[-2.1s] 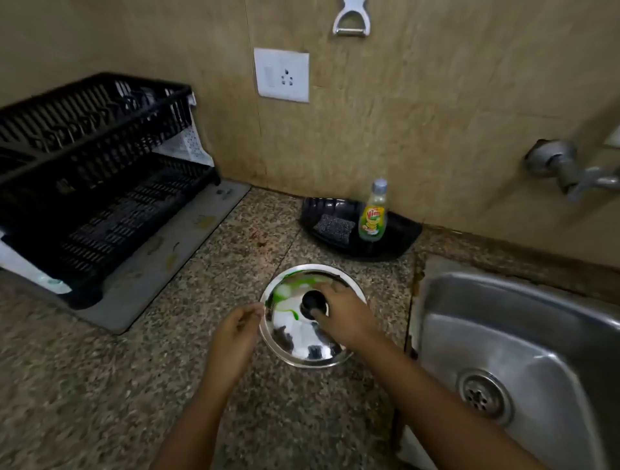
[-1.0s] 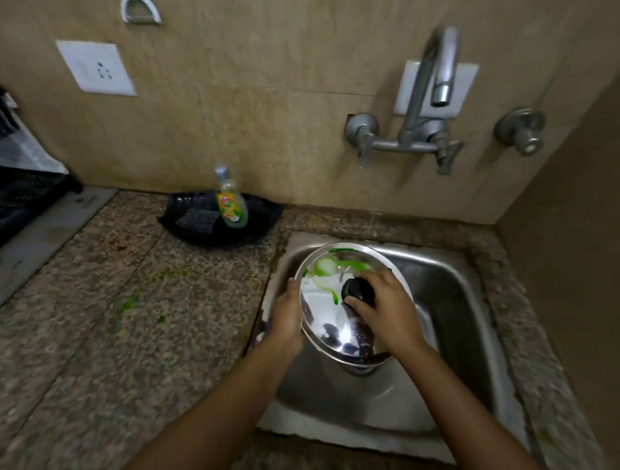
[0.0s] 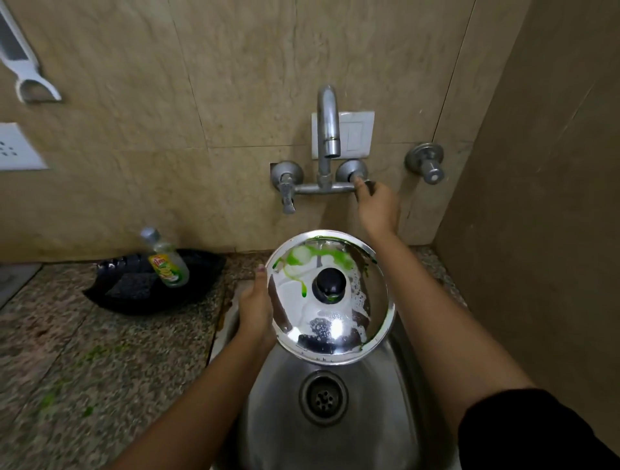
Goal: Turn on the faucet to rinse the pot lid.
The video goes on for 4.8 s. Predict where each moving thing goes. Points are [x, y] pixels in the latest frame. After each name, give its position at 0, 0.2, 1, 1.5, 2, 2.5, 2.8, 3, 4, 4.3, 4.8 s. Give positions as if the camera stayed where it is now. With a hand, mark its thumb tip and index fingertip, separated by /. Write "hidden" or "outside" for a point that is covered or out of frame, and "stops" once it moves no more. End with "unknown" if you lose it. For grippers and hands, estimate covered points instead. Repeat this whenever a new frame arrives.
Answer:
steel pot lid with black knob: [329, 296] [331, 300] [341, 304] [347, 305] [327, 282] [312, 285] [306, 286] [307, 286] [309, 285] [308, 312] [299, 332]
left hand: [263, 265]/[284, 276] [264, 266]/[285, 276] [280, 261]/[300, 277] [285, 264]/[304, 277] [266, 261]/[287, 274] [253, 262]/[272, 271] [250, 274]/[266, 280] [247, 273]/[266, 279] [250, 267]/[270, 279] [249, 286]/[264, 298] [244, 305]/[263, 308]
right hand: [359, 176]/[356, 195] [365, 175]/[356, 197] [302, 284]/[305, 255] [293, 284]/[296, 260] [298, 310]/[281, 285] [331, 262]/[335, 237] [299, 346]/[287, 312] [303, 349]/[288, 320] [306, 347]/[289, 316] [332, 332]/[305, 314] [326, 310]/[324, 295]

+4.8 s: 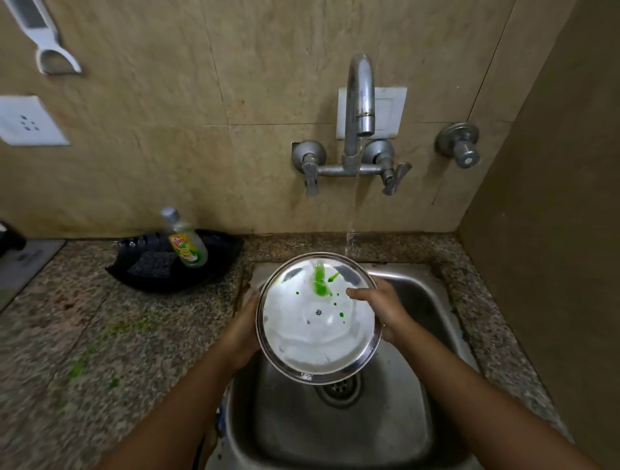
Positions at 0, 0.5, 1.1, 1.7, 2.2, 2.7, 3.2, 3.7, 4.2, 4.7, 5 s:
steel pot lid with black knob: [319, 317] [343, 288] [334, 288] [345, 290] [349, 291] [356, 286] [360, 286] [348, 283] [347, 300] [343, 294] [341, 300]
left hand: [264, 288]/[282, 291] [285, 260]/[305, 274] [280, 261]/[297, 270] [297, 259]/[309, 274] [316, 264]/[315, 265] [323, 258]/[321, 256] [302, 248]/[320, 261] [293, 252]/[312, 264] [325, 272]/[326, 269] [324, 259]/[323, 257] [327, 264]/[332, 260]
right hand: [347, 296]/[345, 281] [305, 317]/[295, 280] [345, 311]/[342, 274] [358, 273]/[367, 241] [380, 211]/[379, 210] [404, 157]/[388, 181] [307, 290]/[305, 255] [316, 307]/[309, 272] [313, 253]/[310, 250] [324, 237]/[321, 239] [320, 241]/[330, 249]

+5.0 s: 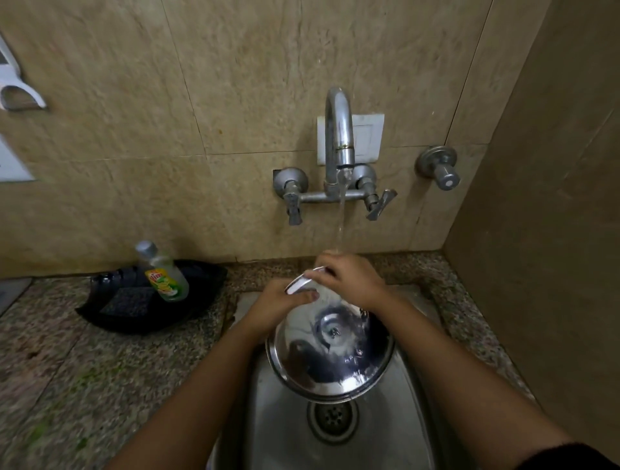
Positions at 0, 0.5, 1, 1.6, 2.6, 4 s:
steel pot lid with black knob: [331, 334] [337, 336] [331, 321] [335, 331] [327, 312] [341, 330]
left hand: [314, 295]/[319, 290] [318, 293]/[323, 283] [301, 282]/[305, 283] [317, 282]/[323, 281] [266, 278]/[292, 289] [302, 301]/[310, 311]
right hand: [306, 272]/[317, 279] [302, 276]/[328, 275] [332, 249]/[347, 264] [302, 267]/[329, 270] [326, 337]/[325, 296] [340, 299]/[345, 269]

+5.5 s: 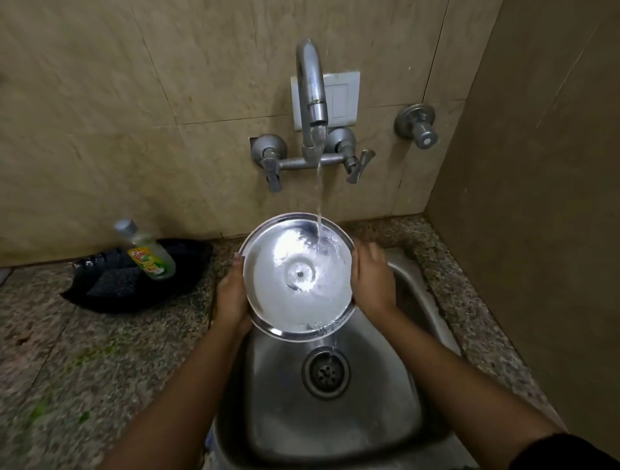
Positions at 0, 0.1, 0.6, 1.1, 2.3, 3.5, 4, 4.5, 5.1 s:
steel pot lid with black knob: [298, 277] [296, 268] [306, 279] [324, 292] [321, 288] [307, 261] [312, 262] [320, 265] [298, 252]
left hand: [244, 252]/[264, 262] [239, 250]/[261, 259] [266, 277]/[276, 286] [278, 248]/[293, 259] [299, 239]/[304, 249] [249, 239]/[272, 249] [256, 241]/[279, 253] [294, 229]/[310, 257] [242, 227]/[262, 243]
right hand: [356, 252]/[355, 249] [352, 275]/[353, 246] [327, 295]/[322, 288] [335, 230]/[344, 246] [296, 233]/[299, 234] [323, 286]/[321, 252] [290, 288]/[284, 255] [331, 229]/[333, 217] [351, 220]/[336, 217]

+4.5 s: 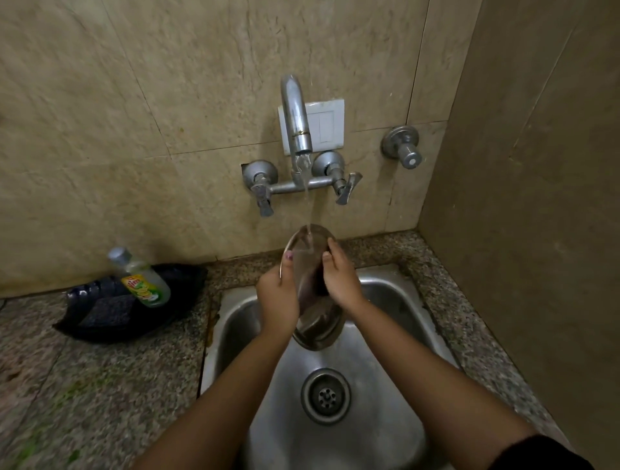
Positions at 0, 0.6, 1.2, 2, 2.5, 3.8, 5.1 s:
steel pot lid with black knob: [314, 287] [291, 275] [328, 259] [317, 297] [306, 299] [311, 299] [316, 317]
left hand: [286, 253]/[303, 279] [234, 252]/[254, 267] [279, 232]/[297, 250] [268, 251]/[284, 266] [274, 251]/[281, 268] [260, 276]/[277, 274] [269, 302]/[287, 302]
right hand: [324, 250]/[326, 237] [342, 241]/[327, 238] [365, 247]/[358, 237] [319, 229]/[322, 235] [283, 242]/[297, 247] [324, 259]/[327, 252] [319, 352]/[313, 328]

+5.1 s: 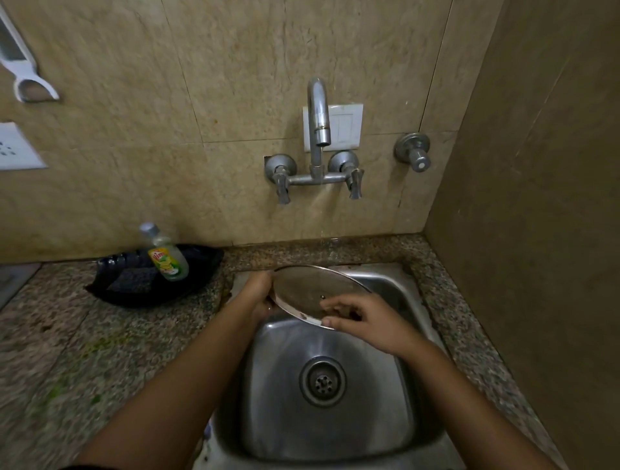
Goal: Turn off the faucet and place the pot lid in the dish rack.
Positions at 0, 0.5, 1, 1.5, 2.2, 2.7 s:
steel pot lid with black knob: [321, 297] [334, 301] [248, 264] outside outside outside
left hand: [279, 281]/[295, 282] [278, 290]/[276, 300] [180, 268]/[188, 265] outside outside outside
right hand: [321, 324]/[317, 305] [351, 285]/[345, 275] [281, 254]/[277, 245] outside outside outside

